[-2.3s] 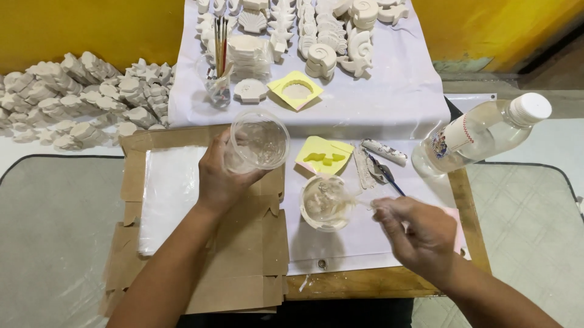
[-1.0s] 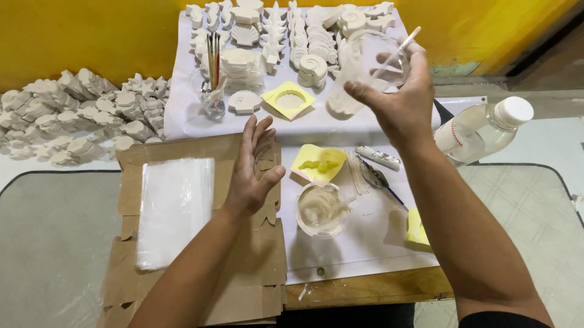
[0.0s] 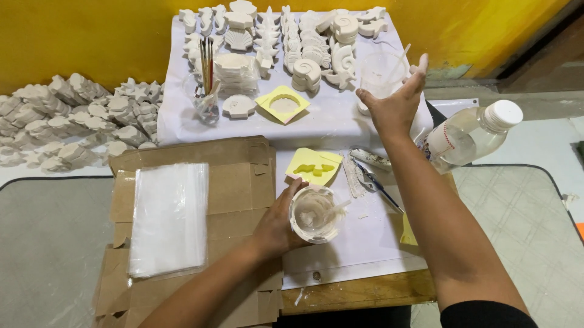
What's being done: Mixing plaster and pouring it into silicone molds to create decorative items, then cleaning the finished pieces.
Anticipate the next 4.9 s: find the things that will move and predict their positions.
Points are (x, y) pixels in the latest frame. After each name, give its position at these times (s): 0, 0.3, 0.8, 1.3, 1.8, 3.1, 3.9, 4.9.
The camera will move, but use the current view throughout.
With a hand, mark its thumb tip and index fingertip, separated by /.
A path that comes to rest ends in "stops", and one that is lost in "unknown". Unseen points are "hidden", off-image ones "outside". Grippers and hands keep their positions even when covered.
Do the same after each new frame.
plaster-coated mixing cup: (315, 215) (315, 213) (297, 191) (285, 182) (289, 189) (285, 179) stops
plaster-coated plastic spoon: (335, 210) (334, 209) (318, 194) (294, 171) (287, 184) (275, 175) (286, 169) (283, 180)
left hand: (318, 242)/(302, 181) (320, 239)/(312, 187) (316, 207)/(299, 177) (296, 180)/(279, 156) (304, 196)/(289, 159) (293, 179)/(276, 152) stops
right hand: (359, 93)/(424, 57) (361, 94)/(427, 58) (368, 126)/(370, 110) (300, 174)/(296, 172) (294, 198)/(293, 198) (287, 183)/(281, 183) (296, 178)/(295, 178) (295, 182)/(292, 186)

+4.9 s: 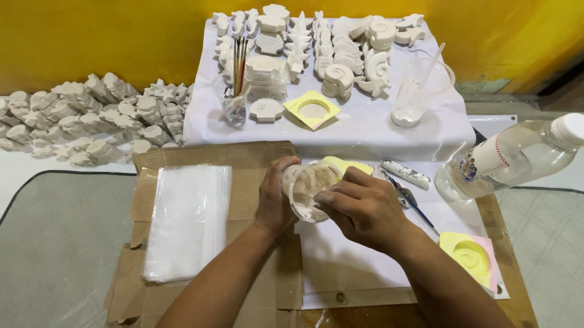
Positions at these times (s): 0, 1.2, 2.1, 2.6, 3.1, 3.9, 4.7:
plaster-coated plastic spoon: (316, 195) (313, 184) (317, 186) (316, 183) (322, 178) (322, 180) (319, 185)
left hand: (316, 188)/(297, 159) (308, 179)/(290, 159) (309, 182)/(291, 158) (308, 182)/(288, 156) (307, 179)/(290, 159) (309, 182)/(289, 161) (312, 184)/(291, 161)
right hand: (321, 195)/(318, 198) (315, 188)/(311, 186) (321, 188)/(316, 188) (321, 183)/(314, 185) (326, 177)/(320, 177) (329, 180)/(323, 180) (325, 190)/(320, 189)

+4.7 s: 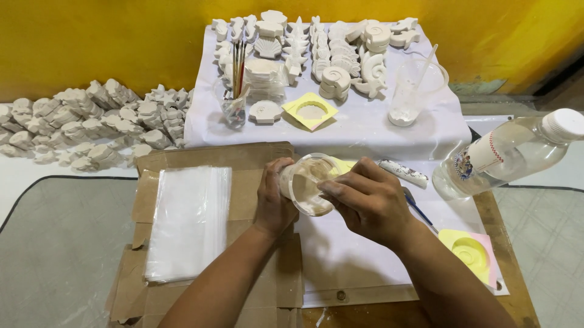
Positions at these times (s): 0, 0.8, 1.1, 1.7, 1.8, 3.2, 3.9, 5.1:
plaster-coated plastic spoon: (317, 183) (323, 178) (323, 182) (321, 180) (321, 180) (320, 181) (319, 179) (325, 172)
right hand: (323, 188)/(317, 187) (330, 179)/(326, 178) (327, 181)/(324, 181) (327, 177)/(323, 179) (325, 182)/(321, 179) (325, 178)/(320, 178) (324, 179)/(321, 180) (333, 172)/(329, 173)

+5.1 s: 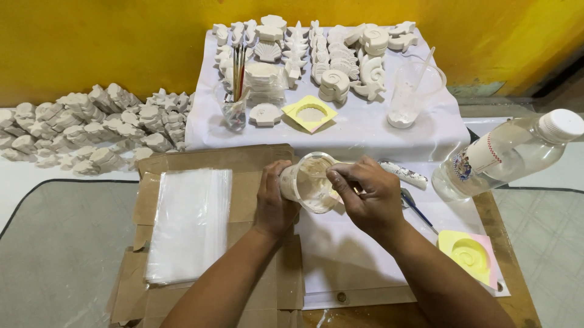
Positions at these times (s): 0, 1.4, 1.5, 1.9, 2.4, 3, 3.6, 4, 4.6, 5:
plaster-coated plastic spoon: (325, 172) (328, 171) (329, 172) (321, 185) (324, 178) (326, 170) (328, 173) (323, 182) stops
right hand: (333, 172)/(329, 173) (334, 172)/(329, 177) (337, 170)/(330, 170) (322, 185)/(320, 186) (325, 176)/(323, 177) (332, 169)/(327, 170) (334, 172)/(327, 174) (326, 182)/(322, 182) (329, 179)/(324, 178) (331, 181)/(326, 188)

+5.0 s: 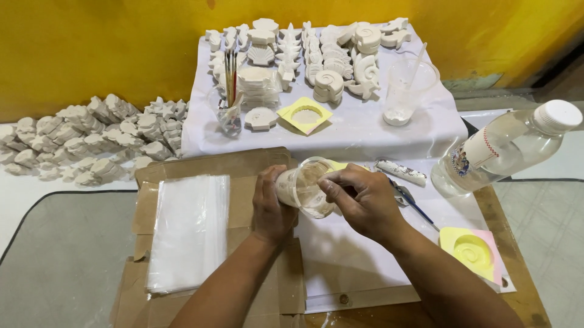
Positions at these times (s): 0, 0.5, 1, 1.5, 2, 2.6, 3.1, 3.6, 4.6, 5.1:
plaster-coated mixing cup: (305, 187) (304, 185) (303, 184) (303, 184) (303, 186) (307, 169) (299, 167) (300, 171) stops
plaster-coated plastic spoon: (320, 183) (320, 183) (319, 179) (322, 173) (326, 174) (333, 161) (347, 152) (351, 155) (352, 163) (353, 162)
left hand: (302, 185)/(284, 168) (304, 186)/(284, 167) (302, 183)/(283, 166) (304, 185)/(284, 167) (309, 190)/(283, 169) (303, 203)/(284, 158) (302, 190)/(277, 152) (305, 190)/(281, 156) (309, 192)/(285, 158) (309, 191)/(287, 159)
right hand: (325, 182)/(321, 189) (326, 183)/(323, 186) (325, 178)/(319, 179) (329, 171)/(324, 172) (335, 172)/(328, 166) (348, 157)/(346, 152) (368, 139)/(366, 145) (373, 136)/(374, 145) (369, 145)/(367, 153) (370, 144)/(369, 153)

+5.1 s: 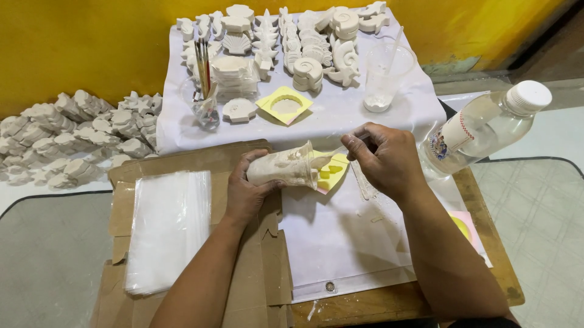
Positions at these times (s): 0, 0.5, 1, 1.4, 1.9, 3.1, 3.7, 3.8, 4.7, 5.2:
plaster-coated plastic spoon: (332, 155) (335, 159) (338, 156) (341, 155) (342, 155) (348, 154) (347, 155) (348, 155) (350, 151) (340, 141)
left hand: (291, 186)/(268, 153) (292, 186)/(267, 154) (292, 186)/(268, 153) (293, 186)/(269, 154) (292, 185)/(267, 151) (291, 183)/(262, 143) (294, 182)/(261, 141) (294, 181)/(261, 140) (288, 180)/(268, 151) (265, 171)/(261, 149)
right hand: (348, 135)/(348, 145) (348, 139)/(349, 149) (352, 138)/(352, 147) (354, 135)/(354, 145) (357, 135)/(356, 144) (362, 136)/(362, 144) (361, 136)/(361, 146) (361, 136)/(361, 145) (367, 129)/(365, 144) (371, 119)/(361, 129)

